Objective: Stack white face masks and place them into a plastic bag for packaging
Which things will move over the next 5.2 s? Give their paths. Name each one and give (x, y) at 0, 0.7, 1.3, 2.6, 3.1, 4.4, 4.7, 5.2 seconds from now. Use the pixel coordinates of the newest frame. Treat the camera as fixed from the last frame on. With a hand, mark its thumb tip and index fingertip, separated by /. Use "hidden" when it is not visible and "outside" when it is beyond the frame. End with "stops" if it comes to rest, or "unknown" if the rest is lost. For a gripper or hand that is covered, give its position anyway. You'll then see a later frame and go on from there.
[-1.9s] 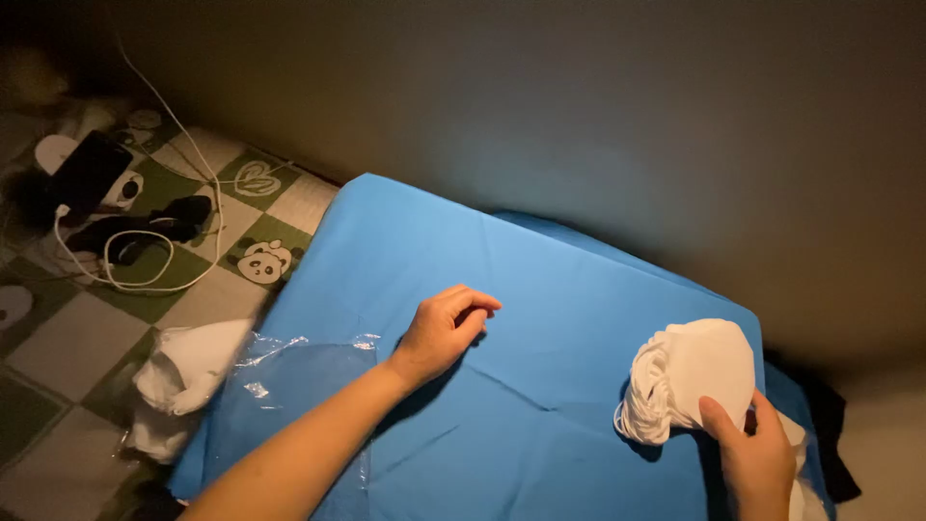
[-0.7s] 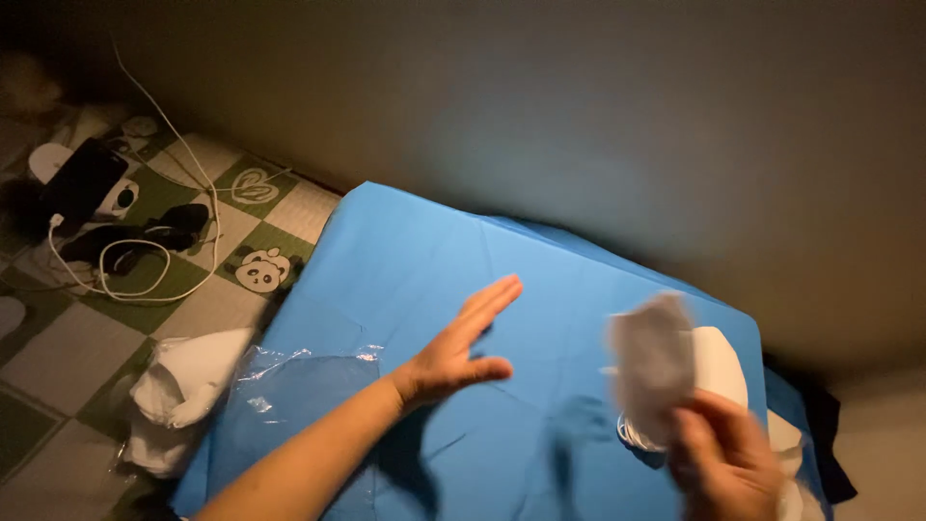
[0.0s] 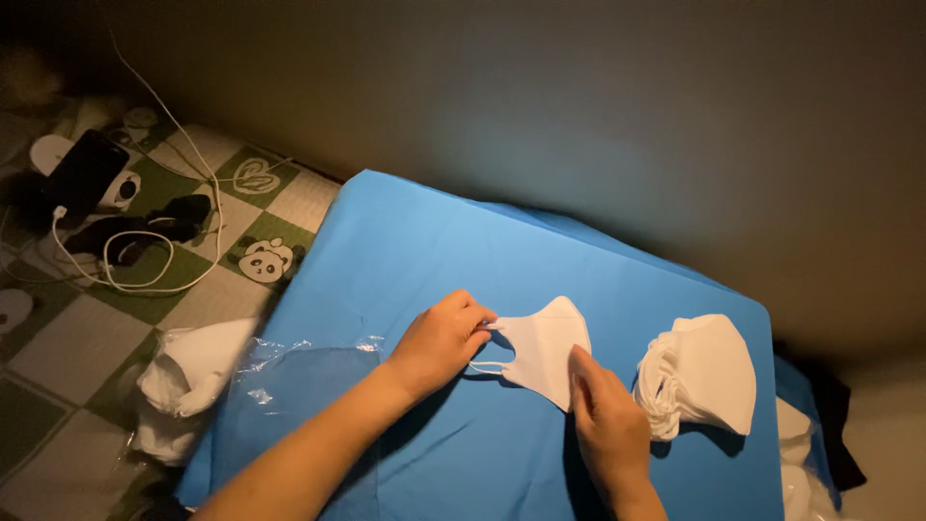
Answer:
white face mask: (713, 370) (713, 370) (722, 364) (566, 351) (557, 354) stops
white face mask: hidden hidden hidden (724, 377) (724, 377) (718, 368) (724, 369) (723, 352)
left hand: (483, 330)/(492, 324) (493, 338)/(496, 319) (486, 313)/(491, 318) (498, 328)/(509, 314) (484, 341)/(505, 326) (486, 321)/(499, 314) (483, 321)/(498, 315) (497, 318)/(505, 302)
right hand: (576, 385)/(571, 356) (642, 367)/(637, 350) (727, 390)/(759, 383) (595, 378)/(603, 347) (586, 380)/(583, 354) (729, 400)/(755, 391) (742, 403)/(761, 405) (767, 404)/(771, 392)

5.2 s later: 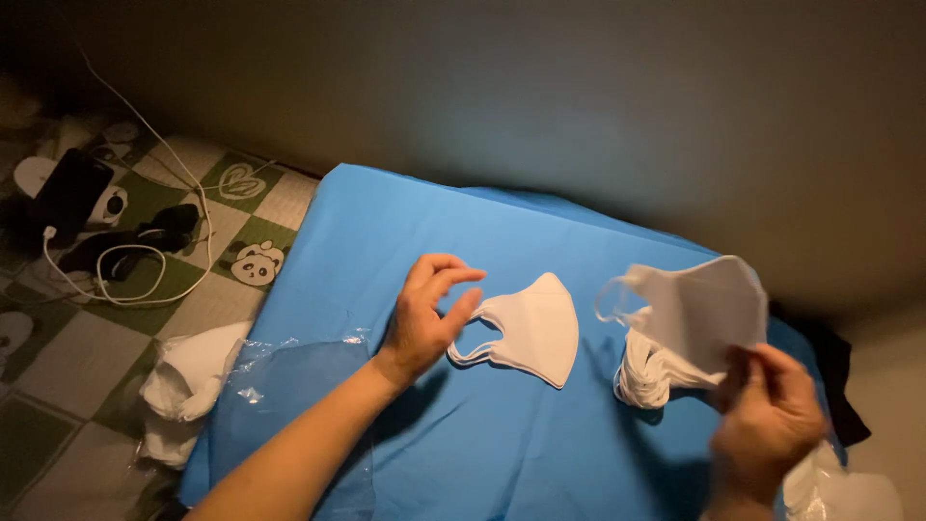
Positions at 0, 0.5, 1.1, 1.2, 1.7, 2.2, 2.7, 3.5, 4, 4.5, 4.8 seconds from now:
white face mask: (705, 311) (546, 314) (533, 323) (533, 323) (538, 324) (538, 324) (538, 324) hidden hidden hidden hidden
white face mask: hidden (704, 330) (704, 330) (704, 330) (704, 330) (704, 330) (712, 325) (543, 316) (536, 322) stops
left hand: (475, 294)/(482, 277) (484, 306)/(493, 283) (472, 315)/(482, 296) (471, 324)/(483, 303) (475, 308)/(481, 286) (470, 300)/(480, 288) (467, 298)/(479, 289) (487, 307)/(498, 279) (478, 324)/(486, 299) (466, 312)/(476, 303) (472, 321)/(478, 305)
right hand: (750, 358)/(753, 346) (583, 347)/(596, 307) (570, 354)/(564, 328) (570, 354)/(562, 328) (656, 336)/(650, 320) (714, 349)/(742, 342) (737, 351)/(744, 352) (582, 344)/(593, 307) (570, 345)/(573, 318) stops

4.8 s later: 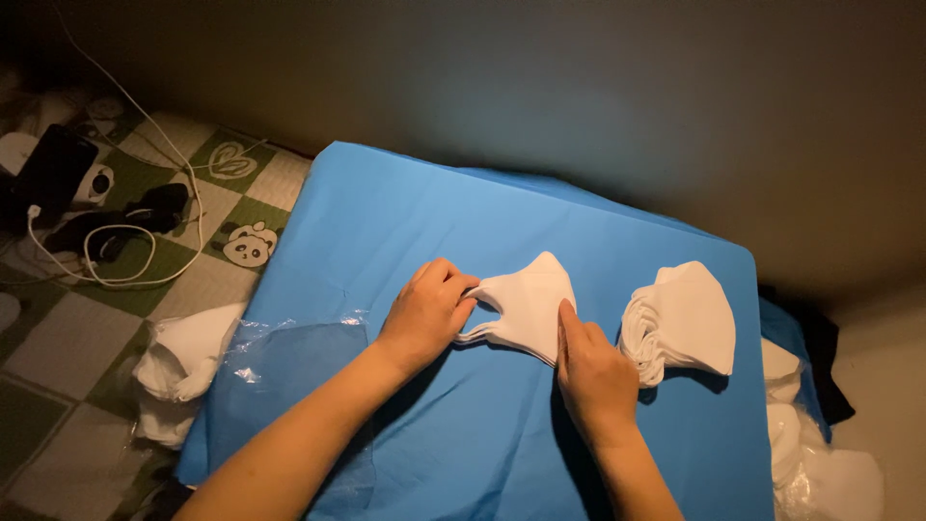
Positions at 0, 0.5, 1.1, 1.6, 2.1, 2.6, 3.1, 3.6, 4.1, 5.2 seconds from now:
white face mask: (694, 317) (694, 317) (694, 317) (704, 291) (541, 300) (529, 306) stops
left hand: (468, 303)/(474, 287) (480, 294)/(474, 271) (470, 286)/(476, 274) (478, 284)/(479, 264) (488, 296)/(497, 271) (472, 306)/(479, 282) (469, 301)/(473, 281) (464, 301)/(472, 286) (477, 296)/(477, 265) (467, 290)/(475, 275)
right hand: (566, 328)/(564, 304) (655, 317)/(663, 301) (705, 336)/(738, 327) (741, 331)/(750, 324) (575, 332)/(593, 292) (568, 332)/(572, 300) (569, 327)/(572, 296) (568, 330)/(568, 304) (647, 322)/(647, 300) (717, 337)/(745, 336)

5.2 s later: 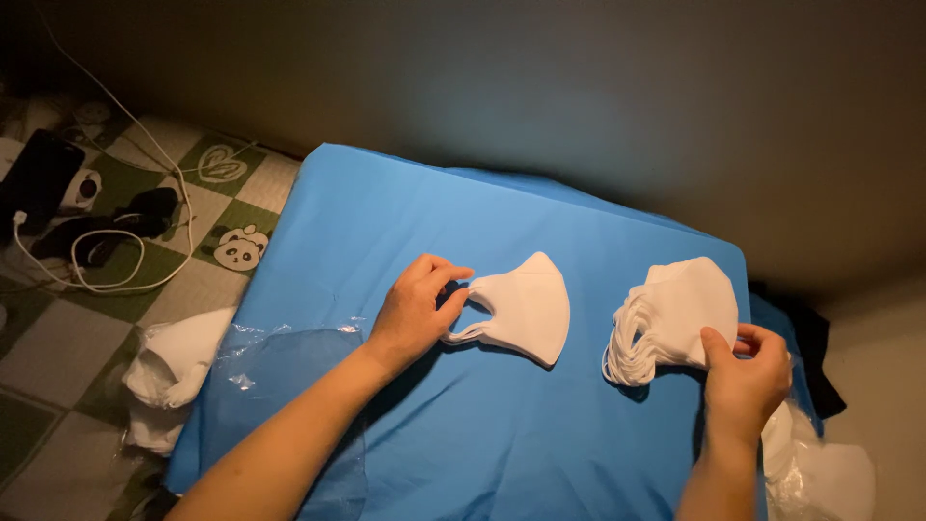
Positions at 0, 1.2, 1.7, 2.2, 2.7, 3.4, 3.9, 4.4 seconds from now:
white face mask: (696, 307) (545, 299) (528, 303) (528, 302) (529, 304) (529, 304) (529, 304) hidden
white face mask: hidden (689, 314) (689, 314) (689, 314) (689, 314) (697, 309) (623, 303) (534, 298)
left hand: (460, 291)/(468, 275) (485, 301)/(494, 272) (466, 290)/(475, 274) (473, 313)/(474, 280) (464, 301)/(469, 271) (463, 287)/(469, 272) (490, 305)/(476, 236) (473, 288)/(482, 264)
right hand: (710, 334)/(738, 332) (581, 331)/(604, 284) (561, 330)/(565, 300) (554, 329)/(561, 302) (602, 319)/(611, 294) (716, 329)/(742, 319) (670, 327)/(680, 308) (575, 313)/(579, 281)

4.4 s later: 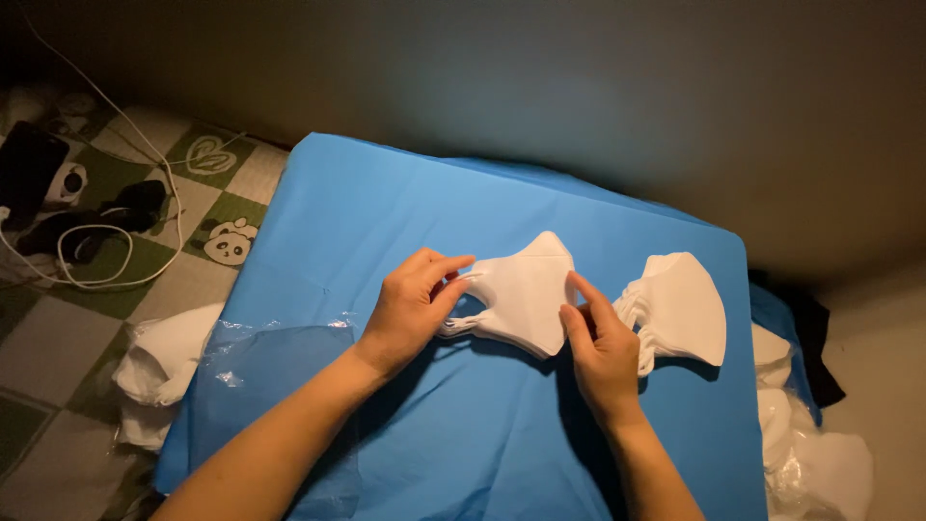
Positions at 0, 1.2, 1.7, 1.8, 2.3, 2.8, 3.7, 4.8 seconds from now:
white face mask: (686, 307) (686, 307) (687, 301) (687, 299) (665, 279) (537, 292) (520, 297) (524, 296)
left hand: (464, 282)/(473, 257) (460, 278)/(462, 256) (455, 277)/(462, 259) (454, 278)/(461, 259) (466, 278)/(460, 236) (470, 283)/(476, 248) (455, 292)/(467, 276) (454, 276)/(462, 260)
right hand: (569, 306)/(574, 274) (697, 313)/(743, 293) (709, 318)/(729, 312) (711, 315)/(728, 316) (720, 316)/(718, 302) (579, 313)/(593, 275) (562, 315)/(551, 287) (690, 316)/(730, 307)

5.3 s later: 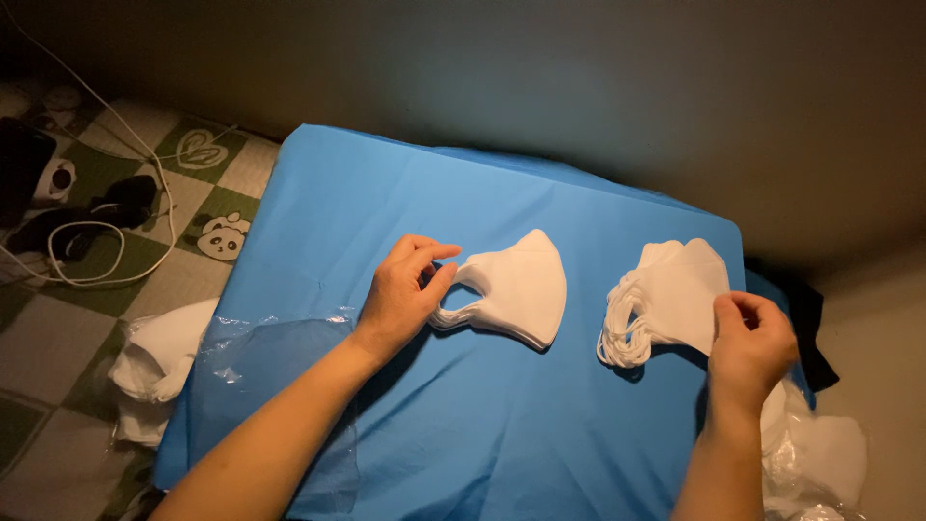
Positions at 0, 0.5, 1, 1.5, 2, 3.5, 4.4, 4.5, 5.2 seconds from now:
white face mask: (690, 294) (693, 286) (529, 285) (522, 282) (520, 284) (521, 286) hidden hidden hidden
white face mask: hidden hidden (676, 293) (676, 293) (676, 293) (695, 290) (535, 281) (533, 281) (519, 287)
left hand: (450, 268)/(457, 252) (449, 265)/(458, 250) (477, 294)/(472, 236) (455, 273)/(464, 250) (458, 287)/(466, 260) (448, 268)/(457, 252) (461, 270)/(468, 246) (458, 271)/(466, 249) (462, 297)/(471, 265)
right hand: (726, 302)/(729, 298) (738, 294)/(747, 283) (571, 305)/(584, 268) (566, 291)/(559, 271) (560, 298)/(549, 277) (730, 301)/(735, 298) (576, 299)/(586, 267) (573, 297)/(581, 266) (555, 300)/(553, 279)

